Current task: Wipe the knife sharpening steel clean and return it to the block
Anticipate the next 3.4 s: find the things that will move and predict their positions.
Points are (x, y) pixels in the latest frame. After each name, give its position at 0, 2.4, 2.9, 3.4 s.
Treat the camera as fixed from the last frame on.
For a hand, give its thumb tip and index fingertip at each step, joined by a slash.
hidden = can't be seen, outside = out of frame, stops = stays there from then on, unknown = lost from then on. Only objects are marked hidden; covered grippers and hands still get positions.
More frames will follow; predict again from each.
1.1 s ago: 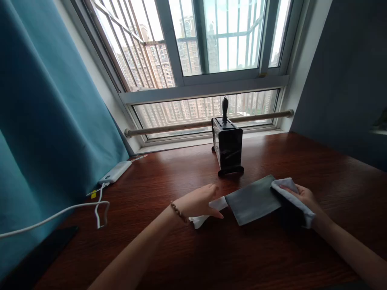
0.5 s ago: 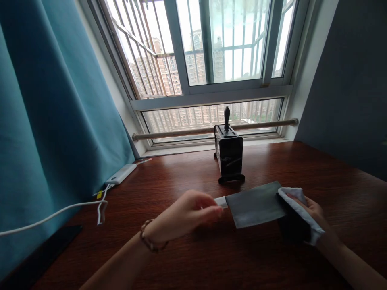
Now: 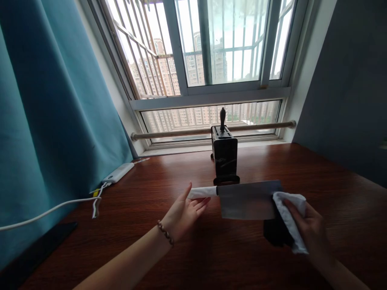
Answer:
cleaver with white-wrapped handle: (243, 199) (201, 94) (211, 84) (215, 115)
black and white cloth: (286, 222) hidden (239, 201) (239, 201)
left hand: (195, 184)/(203, 190) (197, 74)/(196, 73) (217, 62)/(214, 74) (221, 108)/(217, 114)

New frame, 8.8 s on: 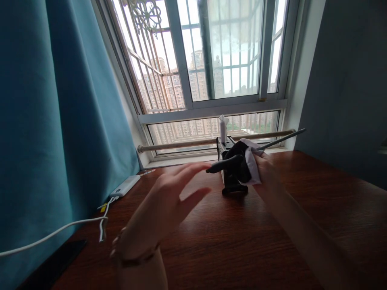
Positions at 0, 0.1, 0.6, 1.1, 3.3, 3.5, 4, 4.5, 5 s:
black and white cloth: (244, 162) (238, 165) (243, 161) (266, 152) hidden (240, 168) (238, 170) (236, 173) (239, 175)
black-handled sharpening steel: (254, 151) (250, 153) (238, 159) (235, 163) (253, 147) (255, 147) (250, 150) (247, 154) (251, 150)
left hand: (208, 192)/(210, 172) (215, 166)/(212, 157) (218, 171)/(208, 176) (213, 176)/(203, 188) (229, 168)/(217, 175) (229, 167)/(219, 178) (225, 169)/(214, 167) (221, 167)/(218, 184) (217, 162)/(223, 183)
right hand: (244, 151)/(245, 151) (238, 154)/(240, 154) (246, 152)/(249, 153) (270, 143)/(271, 147) unknown

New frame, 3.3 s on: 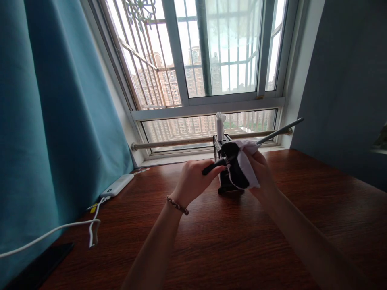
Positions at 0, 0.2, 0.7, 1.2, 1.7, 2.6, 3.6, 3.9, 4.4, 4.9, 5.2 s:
black and white cloth: hidden (236, 169) (234, 170) (232, 174) (235, 175) (230, 175) (228, 175) (239, 162) (236, 171) (258, 156) (258, 156)
black-handled sharpening steel: (250, 146) (253, 146) (247, 149) (244, 153) (248, 149) (239, 152) (231, 145) (234, 145) (234, 157) (226, 157) (225, 156)
left hand: (224, 168)/(212, 175) (225, 167)/(214, 178) (220, 170)/(209, 167) (215, 167)/(213, 185) (212, 162)/(218, 184) (218, 173)/(212, 182) (216, 165)/(210, 177) (216, 168)/(211, 178) (215, 175)/(206, 181) (203, 175)/(198, 178) (199, 174)/(192, 176)

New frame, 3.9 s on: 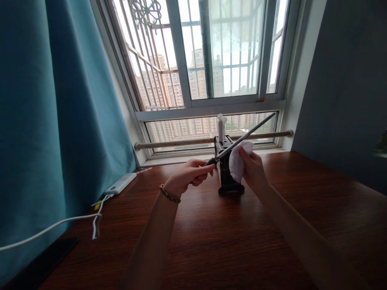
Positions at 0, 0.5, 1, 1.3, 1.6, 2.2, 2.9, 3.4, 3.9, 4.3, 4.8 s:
black and white cloth: (239, 162) (235, 170) (258, 156) (257, 156) (256, 158) (257, 157) (260, 154) (253, 158) (246, 162) (239, 165) (237, 169)
black-handled sharpening steel: (233, 145) (234, 156) (227, 156) (225, 155) (223, 158) (222, 156) (228, 158) (228, 158) (229, 158) (239, 152) (240, 150)
left hand: (216, 166)/(212, 176) (216, 174)/(207, 179) (204, 173)/(200, 176) (200, 172)/(193, 174) (195, 174)/(188, 172) (198, 166)/(193, 164) (205, 178)/(199, 170) (204, 169)/(199, 179) (208, 169)/(198, 178) (228, 168)/(220, 178) (227, 164)/(226, 176)
right hand: (239, 150)/(237, 154) (231, 156)/(231, 158) (261, 138)/(260, 149) (261, 138)/(262, 143) (258, 140)/(260, 141) (261, 140)/(262, 141) (264, 137)/(267, 144) unknown

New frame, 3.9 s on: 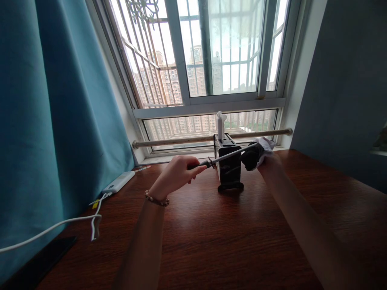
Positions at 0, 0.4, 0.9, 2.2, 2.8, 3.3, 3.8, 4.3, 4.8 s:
black and white cloth: (245, 160) (239, 163) (237, 167) (254, 161) (237, 165) (232, 164) (244, 156) (252, 150) (253, 148)
black-handled sharpening steel: (229, 155) (239, 150) (239, 148) (238, 138) (240, 145) (241, 150) (234, 153) (229, 155) (225, 156)
left hand: (207, 168)/(197, 176) (227, 166)/(219, 176) (226, 162)/(225, 174) (224, 155)/(223, 169) (224, 163)/(219, 164) (222, 165)/(218, 167) (215, 165)/(207, 166) (208, 167)/(197, 175) (204, 173)/(198, 179)

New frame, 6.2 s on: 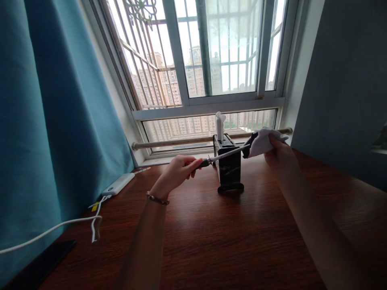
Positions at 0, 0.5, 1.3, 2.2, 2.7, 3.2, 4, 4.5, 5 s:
black and white cloth: (259, 143) (249, 147) (238, 156) (228, 165) (225, 169) (229, 166) (244, 153) (250, 153) hidden
black-handled sharpening steel: (231, 152) (225, 151) (230, 152) (237, 152) (234, 153) (233, 153) (232, 153) (240, 159) (250, 165)
left hand: (204, 160)/(198, 173) (195, 153)/(188, 172) (203, 153)/(194, 174) (211, 155)/(203, 169) (209, 154)/(202, 169) (217, 160)/(208, 168) (212, 158)/(202, 170) (223, 164)/(213, 175) (233, 170)/(227, 178)
right hand: (269, 135)/(272, 131) (259, 136)/(260, 134) (241, 148)/(242, 142) (229, 155)/(229, 150) (224, 159)/(226, 153) (231, 151)/(233, 149) (253, 141)/(255, 140) (263, 143)/(261, 144) unknown

